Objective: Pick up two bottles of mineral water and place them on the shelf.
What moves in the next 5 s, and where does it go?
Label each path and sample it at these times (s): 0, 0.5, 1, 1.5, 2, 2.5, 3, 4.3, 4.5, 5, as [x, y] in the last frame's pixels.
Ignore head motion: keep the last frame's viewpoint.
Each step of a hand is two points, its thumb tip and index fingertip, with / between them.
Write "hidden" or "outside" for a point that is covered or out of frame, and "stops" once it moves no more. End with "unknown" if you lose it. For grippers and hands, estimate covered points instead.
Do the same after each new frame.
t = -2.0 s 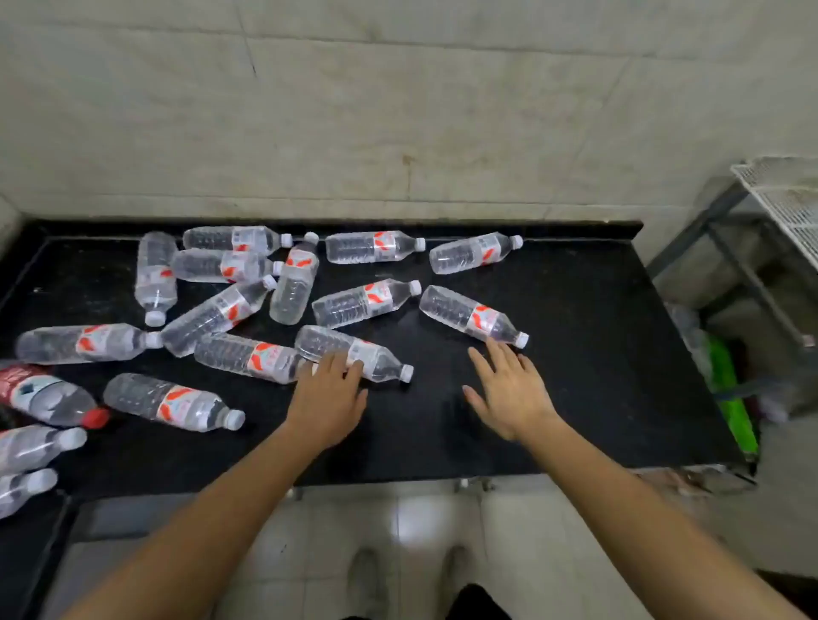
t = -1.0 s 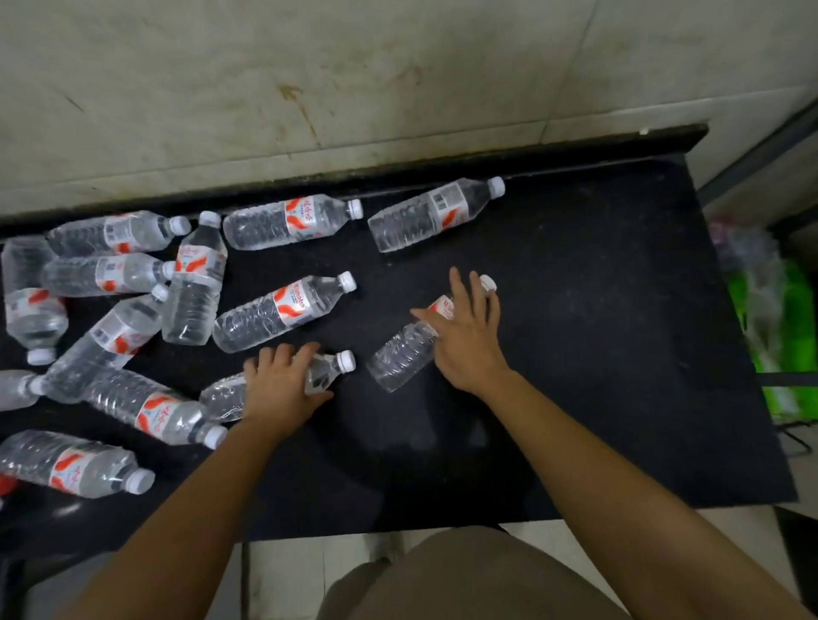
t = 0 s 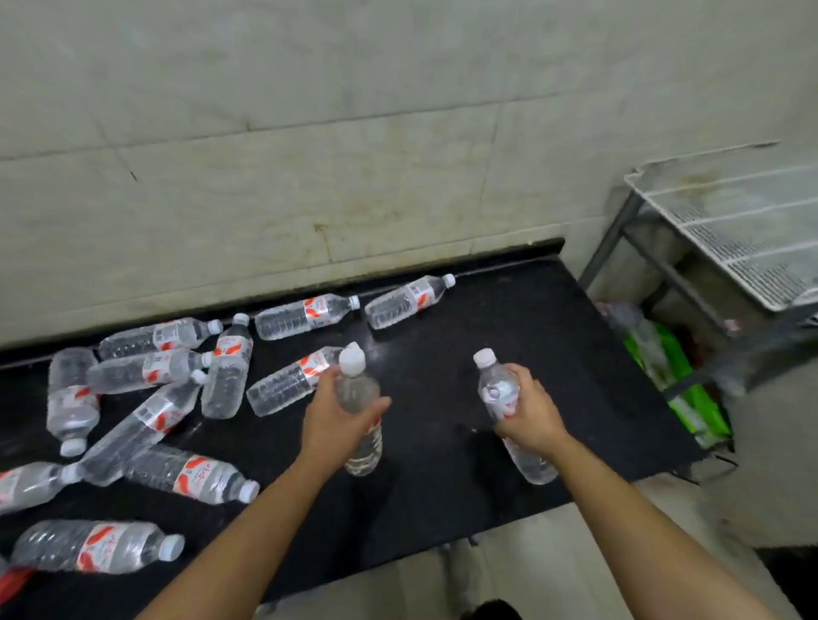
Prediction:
clear water bottle with white cap: [358, 412] [615, 388] outside outside outside [807, 105] [787, 103] stops
clear water bottle with white cap: [515, 418] [775, 431] outside outside outside outside outside [811, 90] [814, 93] outside
left hand: [393, 401]/[356, 374] [664, 340]/[627, 311] outside outside outside outside/[799, 73] [814, 55]/[796, 51] [806, 58]/[785, 49] [809, 58]/[789, 50] outside
right hand: [495, 430]/[501, 372] [737, 443]/[805, 369] outside outside outside outside outside/[813, 79] outside/[805, 44] outside/[805, 42] outside

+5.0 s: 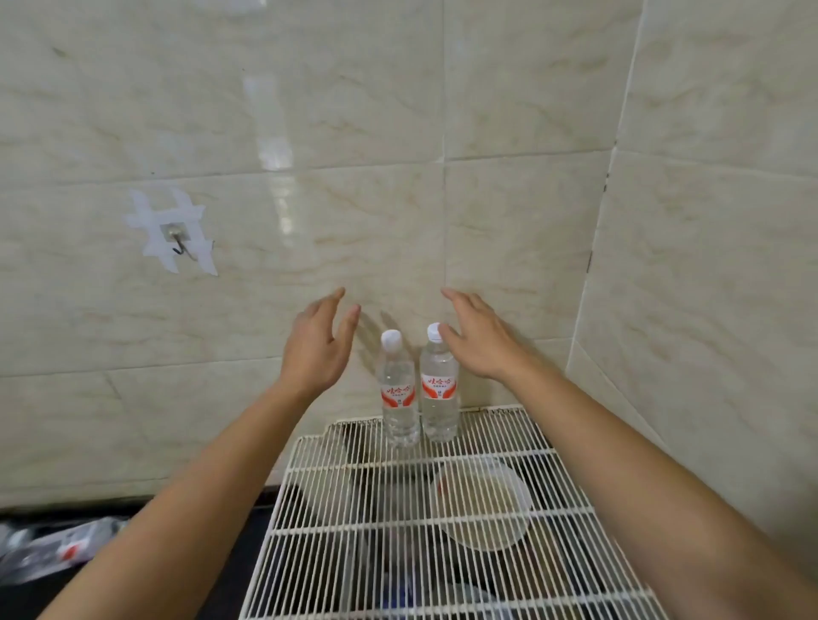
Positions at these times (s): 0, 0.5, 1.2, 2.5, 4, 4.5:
left hand: [355, 306]/[338, 289] [151, 515]/[116, 466] outside outside outside outside
right hand: [442, 323]/[449, 286] [293, 443]/[309, 383] outside outside outside outside

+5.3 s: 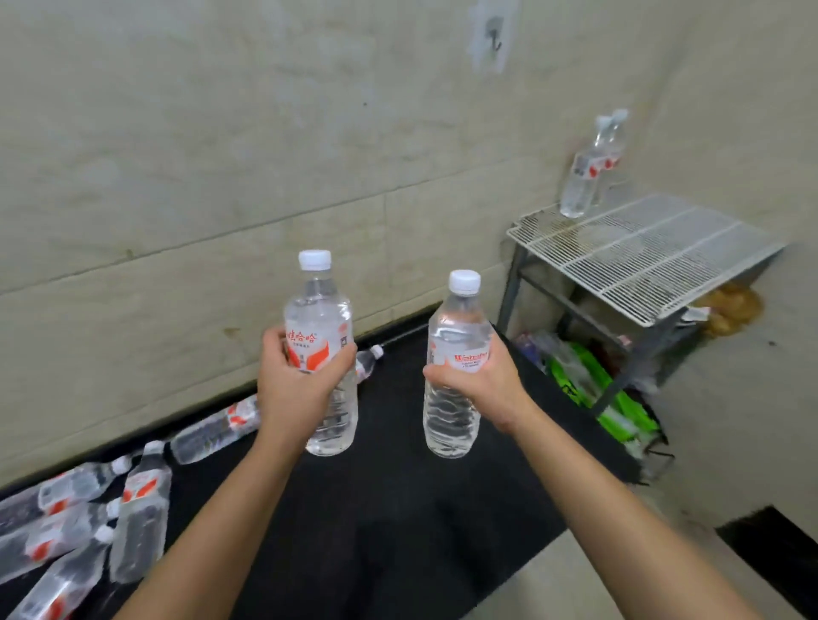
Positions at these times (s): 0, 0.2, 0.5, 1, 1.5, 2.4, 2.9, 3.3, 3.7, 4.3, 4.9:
clear water bottle with white cap: [322, 355] [470, 343] [681, 321] [743, 214] [687, 179] [688, 179] [657, 164] [591, 157] [594, 154] [596, 157] [600, 157]
clear water bottle with white cap: [456, 366] [573, 367] [764, 359] [795, 258] [736, 197] [718, 183] [676, 174] [631, 154] stops
left hand: [351, 350]/[313, 334] [494, 336]/[456, 312] [714, 307]/[648, 287] [784, 196]/[712, 189] [706, 165]/[666, 161] [708, 163]/[651, 161] [640, 131]/[625, 128] [579, 133]/[568, 127] [583, 126]/[569, 117] [586, 128]/[572, 120] [591, 130]/[576, 123]
right hand: [426, 372]/[447, 335] [559, 372]/[577, 333] [770, 345]/[783, 319] [814, 228]/[813, 220] [741, 175]/[743, 162] [743, 150]/[724, 133] [686, 120]/[682, 129] [639, 107]/[639, 114] [632, 112]/[629, 102] [630, 118]/[616, 111] [641, 117]/[625, 114]

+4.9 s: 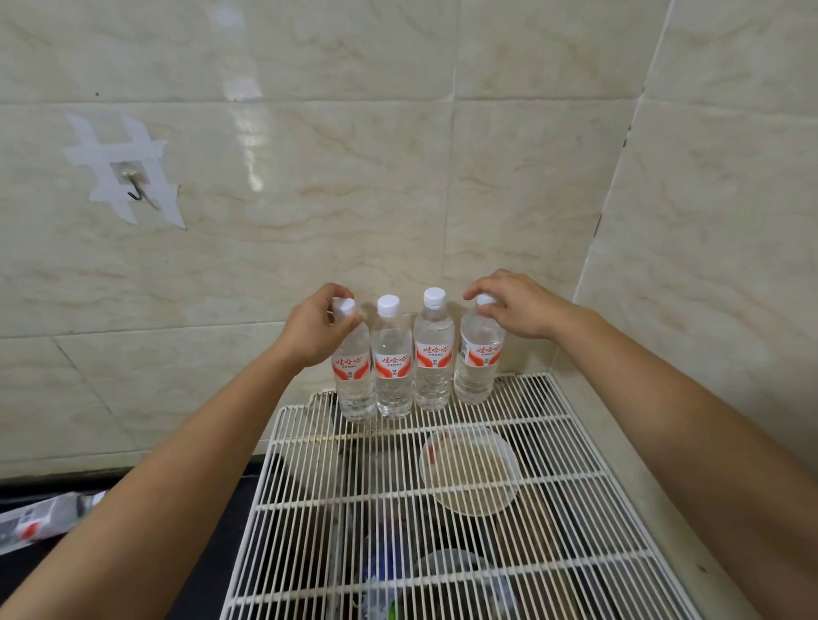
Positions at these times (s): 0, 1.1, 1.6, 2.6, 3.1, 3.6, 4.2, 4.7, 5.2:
clear water bottle with white cap: [43, 520] [43, 520] [43, 520] [43, 520] [43, 520] [43, 520] [50, 526] outside outside
left hand: [360, 315]/[349, 299] [395, 313]/[382, 296] [309, 320]/[281, 282] outside outside outside outside outside outside
right hand: [481, 308]/[466, 296] [424, 315]/[431, 303] [433, 287]/[443, 243] outside outside outside outside/[3, 520] outside outside

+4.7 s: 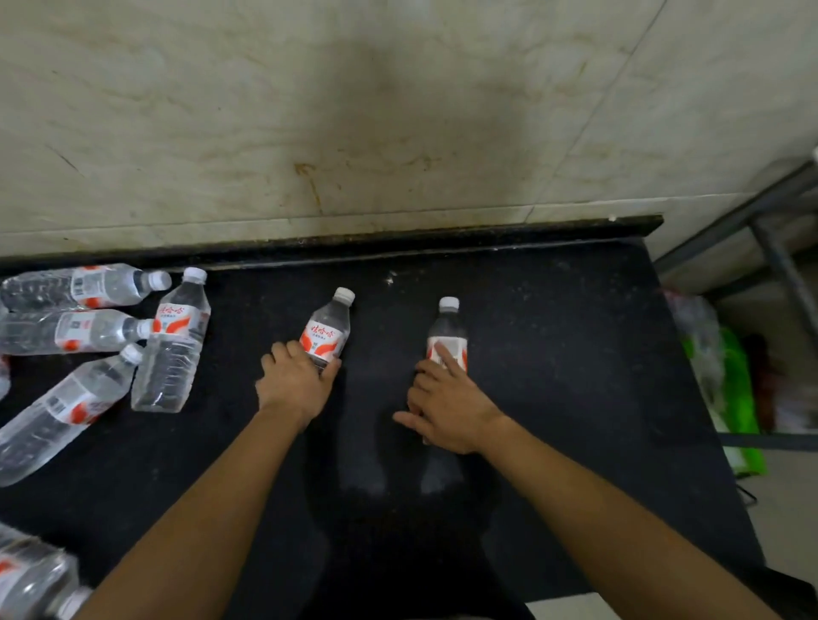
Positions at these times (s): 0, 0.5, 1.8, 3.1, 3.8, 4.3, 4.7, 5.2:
clear water bottle with white cap: [317, 348] [330, 397] [706, 383] outside outside outside outside outside
clear water bottle with white cap: [445, 364] [444, 383] outside outside outside outside outside outside
left hand: [337, 359]/[294, 352] [353, 401]/[308, 395] [746, 413]/[660, 359] outside outside outside outside outside
right hand: [400, 425]/[418, 409] [412, 410]/[464, 364] [817, 482]/outside outside outside outside outside outside

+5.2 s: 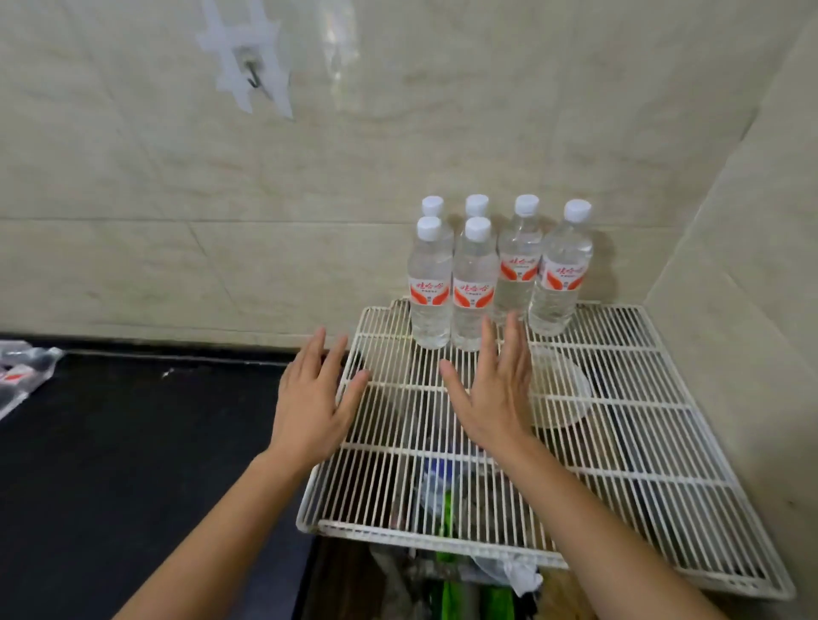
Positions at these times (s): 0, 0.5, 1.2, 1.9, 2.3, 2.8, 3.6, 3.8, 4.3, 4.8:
clear water bottle with white cap: [26, 380] [26, 380] [26, 380] [26, 380] [26, 380] [26, 386] outside outside outside outside
left hand: [363, 371]/[343, 333] [31, 488]/outside outside outside outside outside outside outside outside outside
right hand: [444, 359]/[490, 312] [166, 411]/[204, 337] outside outside outside outside outside outside outside outside

